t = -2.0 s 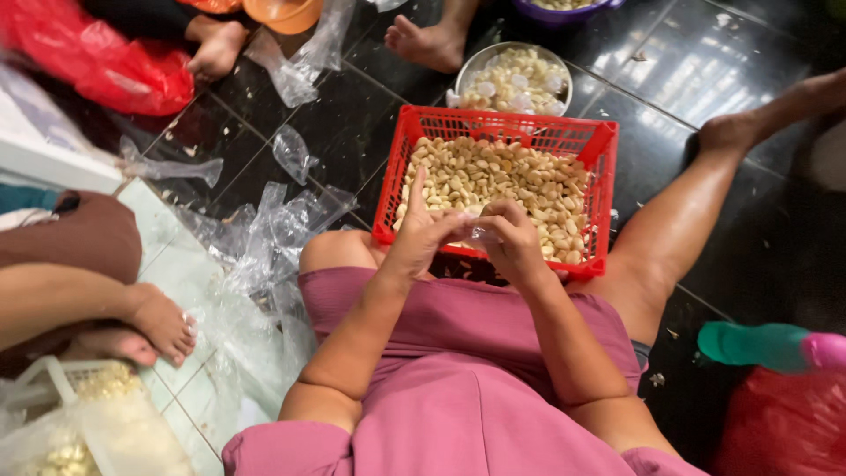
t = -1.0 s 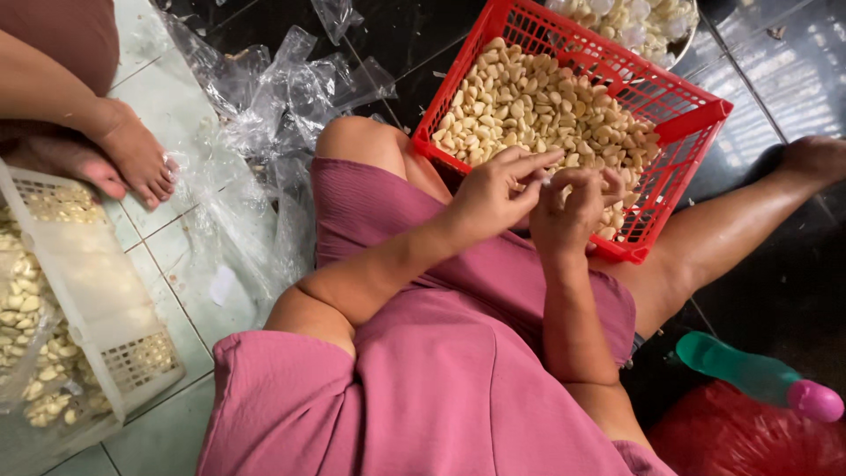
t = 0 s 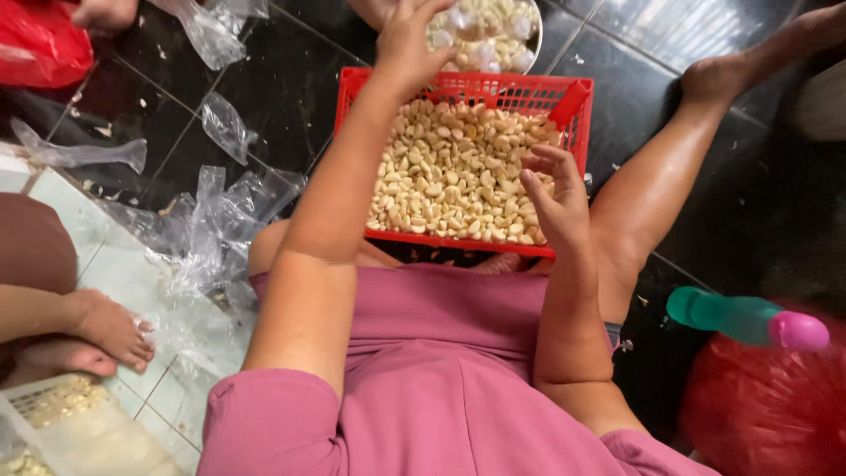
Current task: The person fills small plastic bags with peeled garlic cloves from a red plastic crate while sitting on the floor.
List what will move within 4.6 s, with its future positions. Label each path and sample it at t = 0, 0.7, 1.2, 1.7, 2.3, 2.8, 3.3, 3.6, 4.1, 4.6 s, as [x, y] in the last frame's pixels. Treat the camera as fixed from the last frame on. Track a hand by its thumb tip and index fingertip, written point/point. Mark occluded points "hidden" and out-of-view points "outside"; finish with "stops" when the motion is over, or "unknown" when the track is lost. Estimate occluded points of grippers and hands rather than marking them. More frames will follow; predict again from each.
small clear plastic bag: [279, 189] [258, 152] [445, 195] [482, 194] [475, 168] [442, 197] [429, 216] [438, 209] [438, 207] [447, 217]
right hand: [525, 179]/[535, 159] [491, 190]/[495, 170] [455, 282]/[491, 187] [485, 203]/[492, 192] [445, 224]/[462, 210] [451, 220]/[452, 214] [440, 247]/[445, 211] [447, 220]/[449, 209] [434, 239]/[448, 197] [461, 229]/[455, 191]

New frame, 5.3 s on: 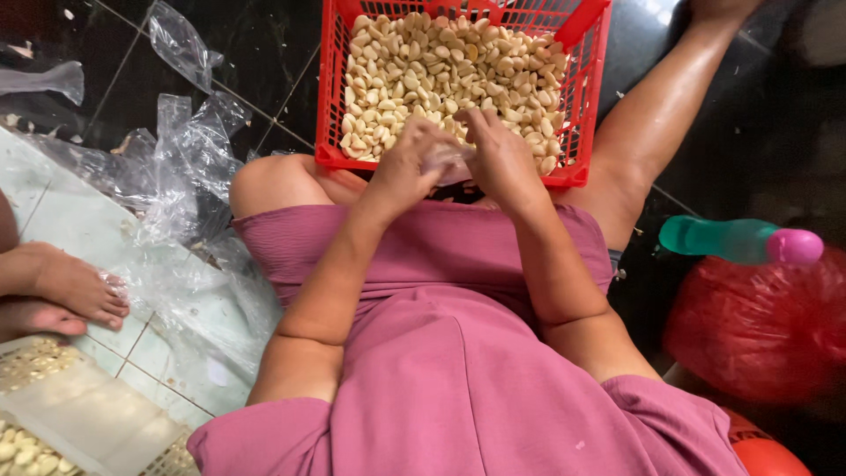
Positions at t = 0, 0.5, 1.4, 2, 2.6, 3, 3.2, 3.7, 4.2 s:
small clear plastic bag: [447, 157] [431, 136] [379, 78] [387, 82] [387, 83] [374, 73] [374, 84] [389, 81] [388, 79]
left hand: [445, 171]/[454, 145] [432, 123]/[429, 118] [366, 62]/[363, 58] [377, 72]/[372, 66] [375, 64]/[380, 62] [366, 65]/[368, 60] [361, 61]/[363, 56] [377, 63]/[377, 60] [378, 64]/[380, 65]
right hand: [474, 166]/[457, 127] [439, 164]/[436, 136] [399, 90]/[415, 34] [446, 94]/[437, 68] [396, 94]/[392, 75] [419, 69]/[430, 40] [429, 83]/[460, 24] [428, 126]/[430, 98] [437, 87]/[442, 64]

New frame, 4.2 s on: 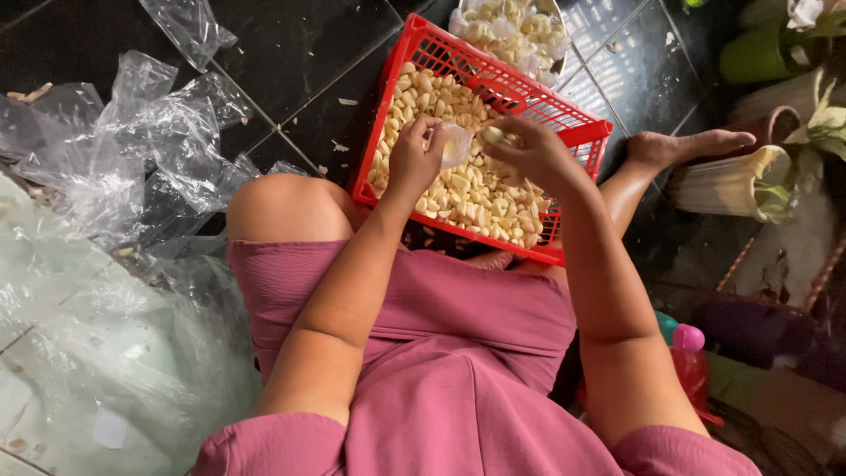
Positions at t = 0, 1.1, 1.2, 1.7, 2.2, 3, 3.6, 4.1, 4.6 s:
small clear plastic bag: [452, 143] [453, 145] [449, 139] [451, 148] [451, 148] [455, 144] [539, 150] [507, 129] [465, 112]
left hand: [451, 128]/[446, 127] [447, 124]/[452, 121] [438, 121]/[448, 121] [445, 120]/[453, 117] [444, 125]/[452, 121] [448, 127]/[449, 118] [565, 108]/[576, 108] [474, 161]/[491, 193] [489, 167]/[489, 185]
right hand: [484, 161]/[489, 141] [454, 161]/[468, 127] [463, 155]/[473, 125] [448, 184]/[448, 185] [462, 189]/[457, 182] [462, 159]/[474, 145] [509, 188]/[547, 100] [479, 145]/[495, 115] [498, 181]/[488, 172]

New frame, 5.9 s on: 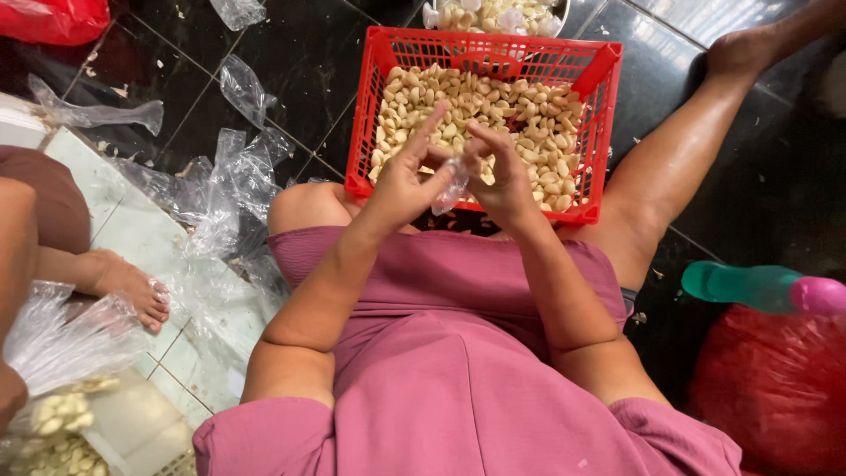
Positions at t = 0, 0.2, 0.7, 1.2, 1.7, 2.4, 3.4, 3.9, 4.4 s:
small clear plastic bag: [452, 181] [466, 175] [468, 164] hidden hidden hidden hidden hidden hidden
small clear plastic bag: [245, 90] [245, 90] [245, 90] [245, 90] [245, 90] [251, 87] [328, 155] stops
small clear plastic bag: hidden hidden hidden hidden hidden hidden [237, 177] [386, 146] [471, 145]
left hand: [450, 176]/[439, 111] [462, 182]/[477, 151] [469, 166]/[472, 145] unknown
right hand: [457, 180]/[473, 126] [457, 177]/[467, 139] [471, 173]/[471, 149] [527, 154]/[542, 112] [530, 152]/[540, 119] [497, 167]/[503, 142] [495, 180]/[501, 152] [431, 239]/[440, 172] [469, 178]/[483, 145]

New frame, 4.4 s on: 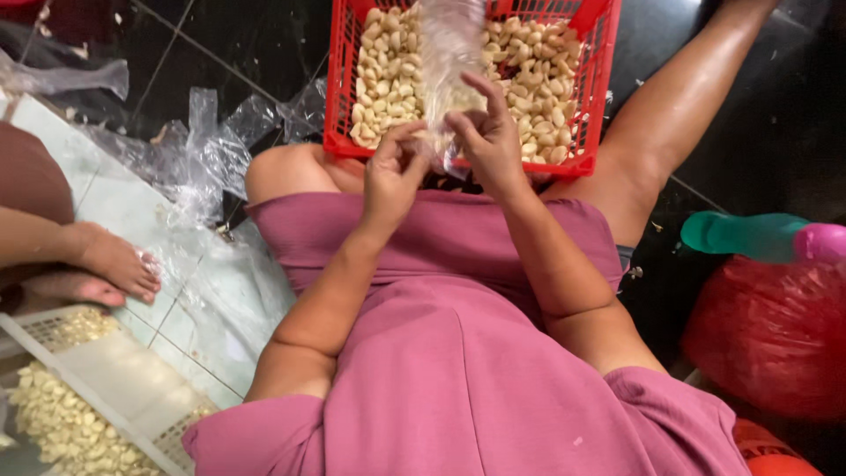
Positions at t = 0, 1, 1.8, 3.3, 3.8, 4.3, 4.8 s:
small clear plastic bag: [449, 86] [421, 117] [427, 132] [391, 73] [389, 69] [395, 68] [397, 75]
left hand: [433, 161]/[421, 135] [413, 143]/[403, 140] [417, 145]/[408, 110] [388, 63]/[382, 56] [377, 66]/[374, 52] [374, 66]/[386, 55] [383, 65]/[388, 57]
right hand: [448, 124]/[463, 86] [427, 162]/[432, 128] [438, 158]/[444, 103] [389, 106]/[396, 75] [446, 75]/[446, 72] [418, 69]/[391, 47] [429, 56]/[437, 30]

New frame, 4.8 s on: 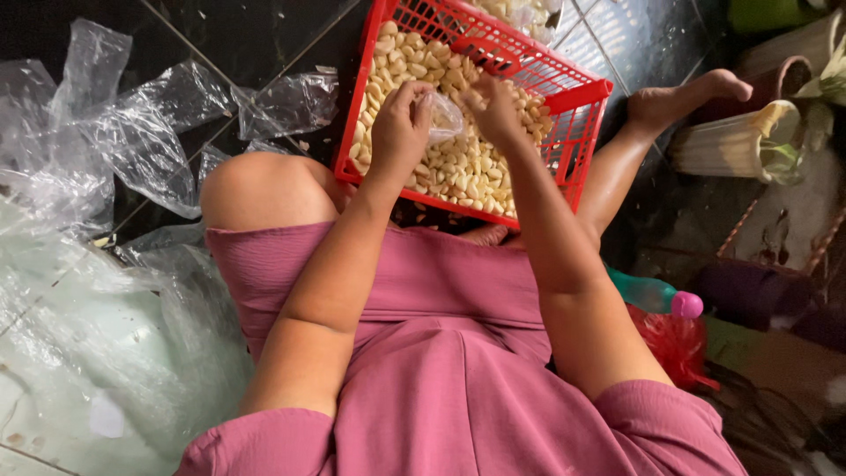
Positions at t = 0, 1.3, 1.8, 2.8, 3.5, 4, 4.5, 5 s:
handful of peeled garlic cloves: hidden hidden hidden hidden hidden hidden [504, 96] [459, 96]
left hand: [430, 102]/[435, 95] [427, 96]/[429, 100] [426, 104]/[434, 103] [434, 108]/[437, 99] [427, 121]/[429, 91] [437, 109]/[431, 105] [428, 99]/[430, 97] [422, 94]/[432, 97]
right hand: [457, 100]/[467, 77] [442, 112]/[446, 108] [428, 135]/[438, 118] [468, 129]/[462, 122] [438, 137]/[441, 98] [421, 165]/[424, 137] [484, 114]/[492, 104] [434, 104]/[449, 88]

